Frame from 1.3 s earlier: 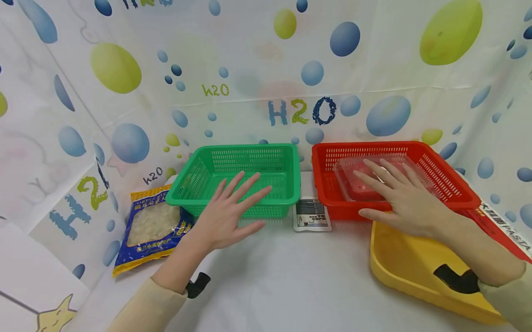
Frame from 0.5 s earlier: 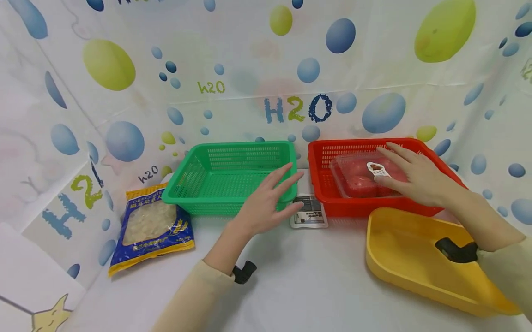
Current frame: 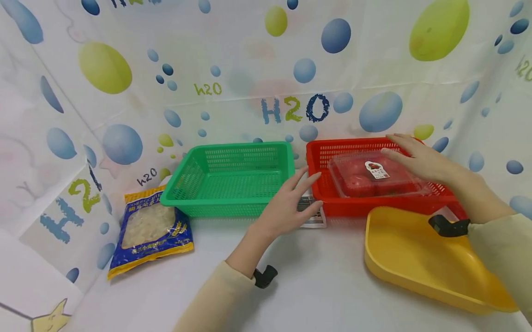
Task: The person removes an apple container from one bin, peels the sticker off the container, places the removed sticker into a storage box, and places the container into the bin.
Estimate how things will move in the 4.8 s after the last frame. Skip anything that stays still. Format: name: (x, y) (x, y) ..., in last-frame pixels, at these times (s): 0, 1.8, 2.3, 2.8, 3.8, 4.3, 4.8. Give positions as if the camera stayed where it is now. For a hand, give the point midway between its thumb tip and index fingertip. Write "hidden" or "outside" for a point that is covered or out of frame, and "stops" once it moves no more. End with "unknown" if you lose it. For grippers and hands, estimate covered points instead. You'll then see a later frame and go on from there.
clear plastic container of red fruit: (374, 174) (374, 174) (372, 173) (370, 172) (373, 165) (379, 149) (367, 140)
white fruit label sticker: (377, 170) (377, 170) (373, 169) (370, 169) (369, 161) (375, 141) (366, 130)
right hand: (378, 146) (395, 159) unknown

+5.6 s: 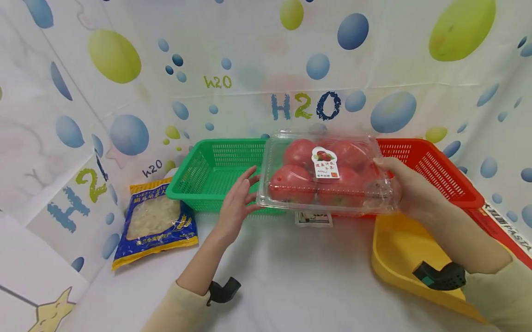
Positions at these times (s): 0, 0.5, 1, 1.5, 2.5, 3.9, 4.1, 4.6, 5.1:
clear plastic container of red fruit: (326, 174) (306, 208) (306, 235) (302, 257) (298, 255) (300, 250) stops
white fruit label sticker: (325, 163) (305, 199) (306, 226) (302, 250) (298, 249) stops
left hand: (247, 174) (234, 192) (240, 215) (242, 239) (241, 237) (249, 223) (253, 225) (254, 231) (254, 232)
right hand: (368, 155) (350, 193) (348, 221) (340, 246) (334, 244) (334, 198) (314, 205) (294, 223) (290, 228)

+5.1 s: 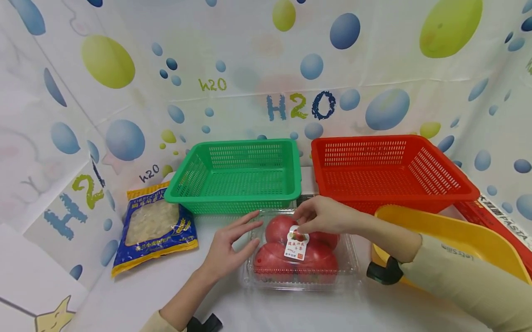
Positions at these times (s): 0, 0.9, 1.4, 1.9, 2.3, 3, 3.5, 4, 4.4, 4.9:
white fruit label sticker: (297, 243) (317, 229) (372, 215) (398, 241) (395, 246) (389, 248) stops
right hand: (289, 227) (310, 213) (366, 205) (390, 228) (387, 235) (386, 230) (398, 220) (389, 197) (368, 198) (348, 209)

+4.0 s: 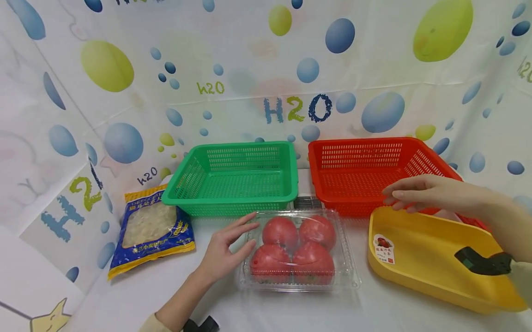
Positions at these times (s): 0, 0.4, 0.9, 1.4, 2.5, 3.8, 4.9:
clear plastic container of red fruit: (297, 250) (297, 250) (297, 250) (297, 250) (296, 250) (296, 246) (289, 189)
left hand: (250, 233) (248, 231) (242, 229) (242, 228) (242, 231) (235, 223) (215, 178)
right hand: (384, 198) (363, 199) (343, 210) (339, 216) (326, 229) (334, 221) (324, 174)

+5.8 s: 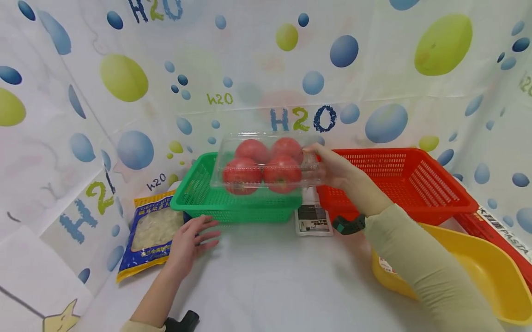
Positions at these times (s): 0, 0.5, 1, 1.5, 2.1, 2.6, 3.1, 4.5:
clear plastic container of red fruit: (266, 163) (255, 164) (243, 164) (238, 177) (236, 185) stops
left hand: (202, 216) (196, 209) (195, 208) (195, 209) (194, 208) (194, 209) (195, 208) (207, 216)
right hand: (294, 149) (280, 150) (266, 151) (258, 162) (256, 174) (256, 170) (257, 173) (272, 154)

